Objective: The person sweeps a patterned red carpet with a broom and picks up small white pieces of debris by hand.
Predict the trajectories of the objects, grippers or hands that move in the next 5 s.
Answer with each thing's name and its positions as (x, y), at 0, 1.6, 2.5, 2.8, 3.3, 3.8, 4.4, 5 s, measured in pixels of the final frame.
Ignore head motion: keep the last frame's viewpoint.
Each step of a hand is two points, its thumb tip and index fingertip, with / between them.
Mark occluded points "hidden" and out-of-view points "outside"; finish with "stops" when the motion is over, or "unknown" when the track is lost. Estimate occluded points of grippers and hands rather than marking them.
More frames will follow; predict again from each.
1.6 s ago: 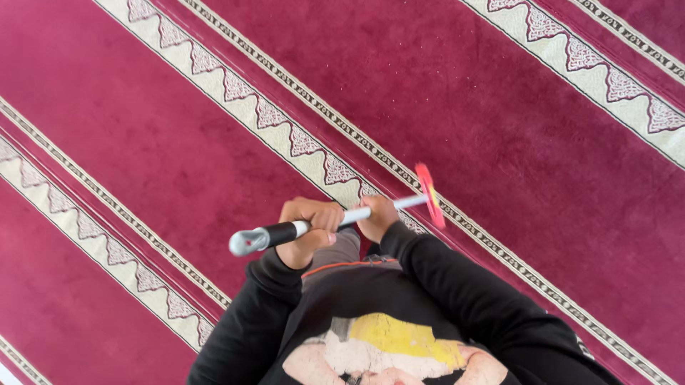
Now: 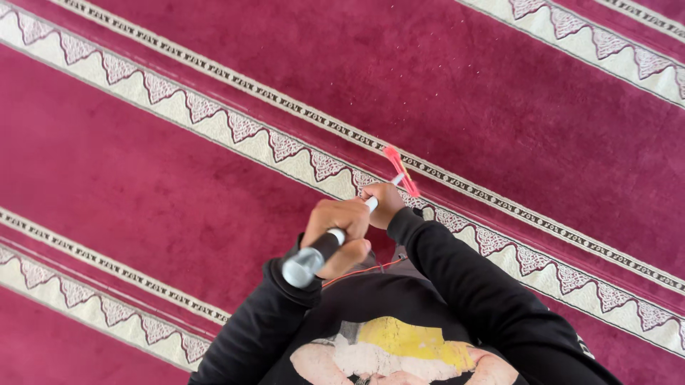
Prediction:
broom with white handle and pink-yellow bristles: (370, 204) (461, 126) (536, 141) (512, 83) (477, 123) (417, 110) (378, 108) (419, 64)
left hand: (366, 245)/(341, 241) (441, 162)/(422, 152) (585, 141)/(558, 146) (641, 76)/(616, 82) (535, 107)/(499, 115) (437, 79)/(397, 90) (388, 96)/(344, 88) (451, 77)/(407, 60)
right hand: (359, 202)/(372, 205) (456, 121)/(466, 116) (486, 158)/(505, 159) (446, 118)/(461, 118) (432, 146)/(446, 146) (386, 140)/(402, 142) (349, 133)/(367, 137) (376, 98)/(398, 103)

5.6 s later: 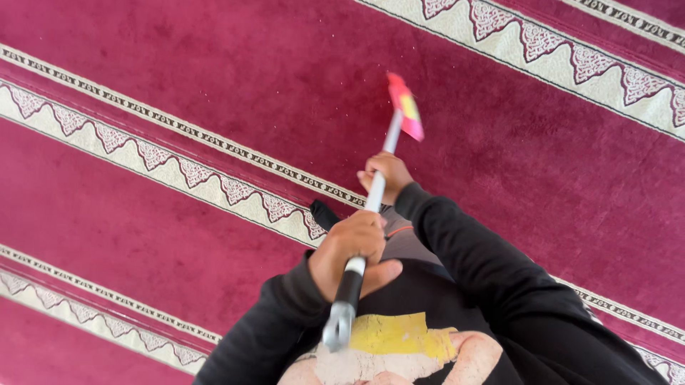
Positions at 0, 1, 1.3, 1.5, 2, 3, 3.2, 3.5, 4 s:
broom with white handle and pink-yellow bristles: (378, 184) (356, 190) (319, 173) (320, 178) (377, 145) (292, 102) (291, 95) (209, 56) (270, 61)
left hand: (389, 262)/(359, 261) (330, 242)/(307, 255) (360, 250)/(331, 259) (334, 280)/(297, 290) (407, 200)/(383, 211) (252, 148)/(215, 161) (241, 108)/(213, 120) (209, 100)/(168, 101) (223, 65)/(202, 79)
right hand: (362, 176)/(377, 179) (347, 181)/(360, 185) (302, 167)/(316, 169) (308, 169)/(325, 172) (358, 141)/(370, 142) (292, 117)/(308, 121) (294, 109)/(309, 113) (218, 84)/(237, 84) (286, 75)/(299, 75)

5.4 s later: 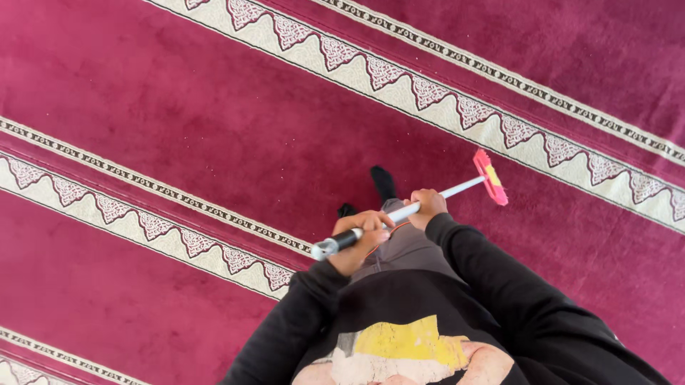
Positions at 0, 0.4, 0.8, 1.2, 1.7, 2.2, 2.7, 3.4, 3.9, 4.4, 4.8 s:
broom with white handle and pink-yellow bristles: (409, 210) (398, 191) (445, 185) (434, 174) (460, 174) (501, 182) (451, 207) (500, 172) (500, 170) (454, 189) (326, 230)
left hand: (384, 235)/(361, 242) (421, 264)/(383, 268) (466, 213)/(445, 219) (494, 244)/(457, 246) (528, 254)/(527, 226) (475, 200)/(466, 163) (447, 210)/(433, 208) (502, 180)/(486, 173) (500, 179)/(483, 174) (444, 196)/(430, 193) (324, 223)/(317, 224)
right hand: (399, 201)/(410, 207) (372, 183)/(388, 188) (419, 172)/(430, 178) (392, 165)/(408, 169) (416, 167)/(427, 161) (610, 201)/(584, 198) (530, 198)/(527, 199) (560, 150)/(569, 164) (562, 139)/(569, 150) (541, 167)/(532, 179) (374, 235)/(371, 238)

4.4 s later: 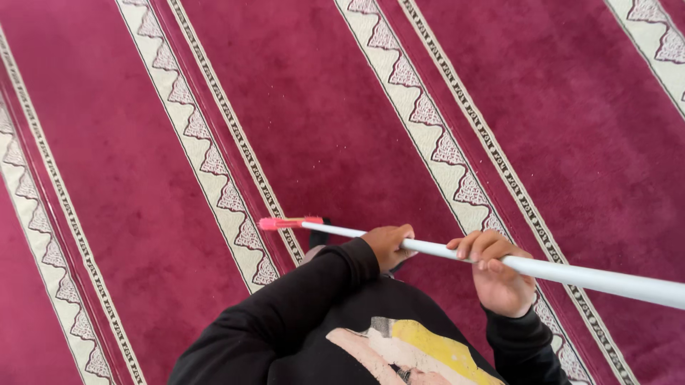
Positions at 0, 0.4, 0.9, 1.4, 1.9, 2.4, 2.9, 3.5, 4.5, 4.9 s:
broom with white handle and pink-yellow bristles: (423, 247) (313, 211) (313, 230) (308, 267) (265, 317) outside outside outside outside outside
left hand: (414, 254)/(406, 244) (315, 211)/(310, 208) (333, 244)/(325, 238) (331, 272)/(325, 266) (291, 311)/(279, 302) (298, 384)/(287, 374) outside/(280, 383) outside outside outside
right hand: (490, 265)/(479, 271) (342, 229)/(338, 232) (297, 319)/(294, 324) (240, 344)/(259, 360) outside outside outside outside outside outside

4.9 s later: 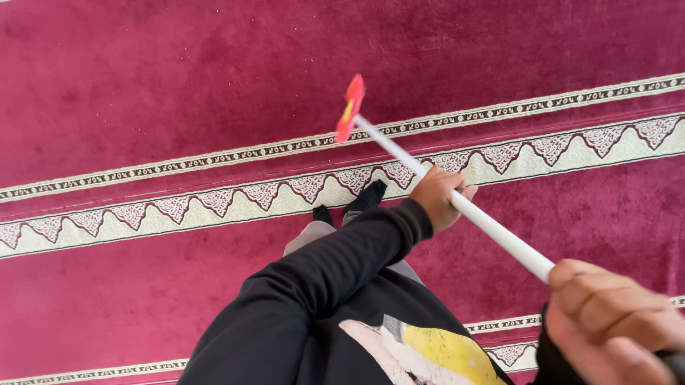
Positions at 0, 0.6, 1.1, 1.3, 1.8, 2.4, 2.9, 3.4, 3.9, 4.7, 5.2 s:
broom with white handle and pink-yellow bristles: (458, 200) (445, 210) (473, 190) (433, 208) (244, 213) (245, 142) (262, 163) (264, 159) (273, 157) (273, 149) (272, 148)
left hand: (469, 194)/(451, 202) (452, 202)/(438, 209) (479, 183)/(463, 190) (444, 198)/(433, 203) (303, 176)/(302, 175) (270, 137)/(266, 141) (278, 151)/(279, 165) (276, 146)/(278, 159) (286, 143)/(285, 156) (285, 139)/(286, 151) (284, 138)/(284, 150)
right hand: (596, 335)/(599, 337) (596, 319)/(589, 315) (634, 310)/(624, 309) (592, 287)/(587, 293) (144, 299)/(185, 299) (261, 148)/(253, 132) (334, 157)/(333, 155) (325, 152)/(325, 149) (325, 153)/(326, 152) (326, 150)/(327, 150) (327, 147)/(328, 144)

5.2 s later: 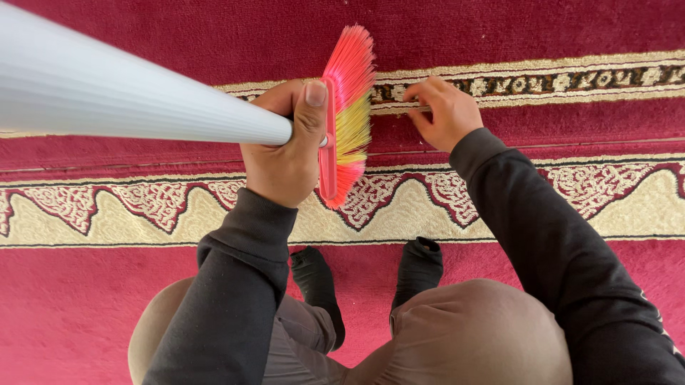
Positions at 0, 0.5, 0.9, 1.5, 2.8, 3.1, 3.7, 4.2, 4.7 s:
broom with white handle and pink-yellow bristles: (265, 127) (274, 134) (277, 132) (312, 107) (346, 105) (332, 105) (328, 107) (327, 108) (338, 109)
small white piece of debris: (397, 115) hidden hidden hidden (436, 97) (428, 81) (436, 65) (443, 51) (443, 51)
left hand: (317, 93)/(310, 135) (327, 97)/(318, 139) (334, 98)/(319, 143) (361, 86)/(334, 126) (369, 95)/(362, 126) (361, 92)/(351, 130) (355, 92)/(344, 133) (357, 92)/(342, 133) (361, 95)/(352, 130)
right hand: (412, 109)/(414, 101) (399, 120)/(408, 122) (401, 118)/(405, 118) (403, 115)/(413, 114) (436, 98)/(442, 96) (430, 82)/(433, 80) (457, 55)/(462, 58) (404, 117)/(409, 116) (410, 106)/(414, 109)

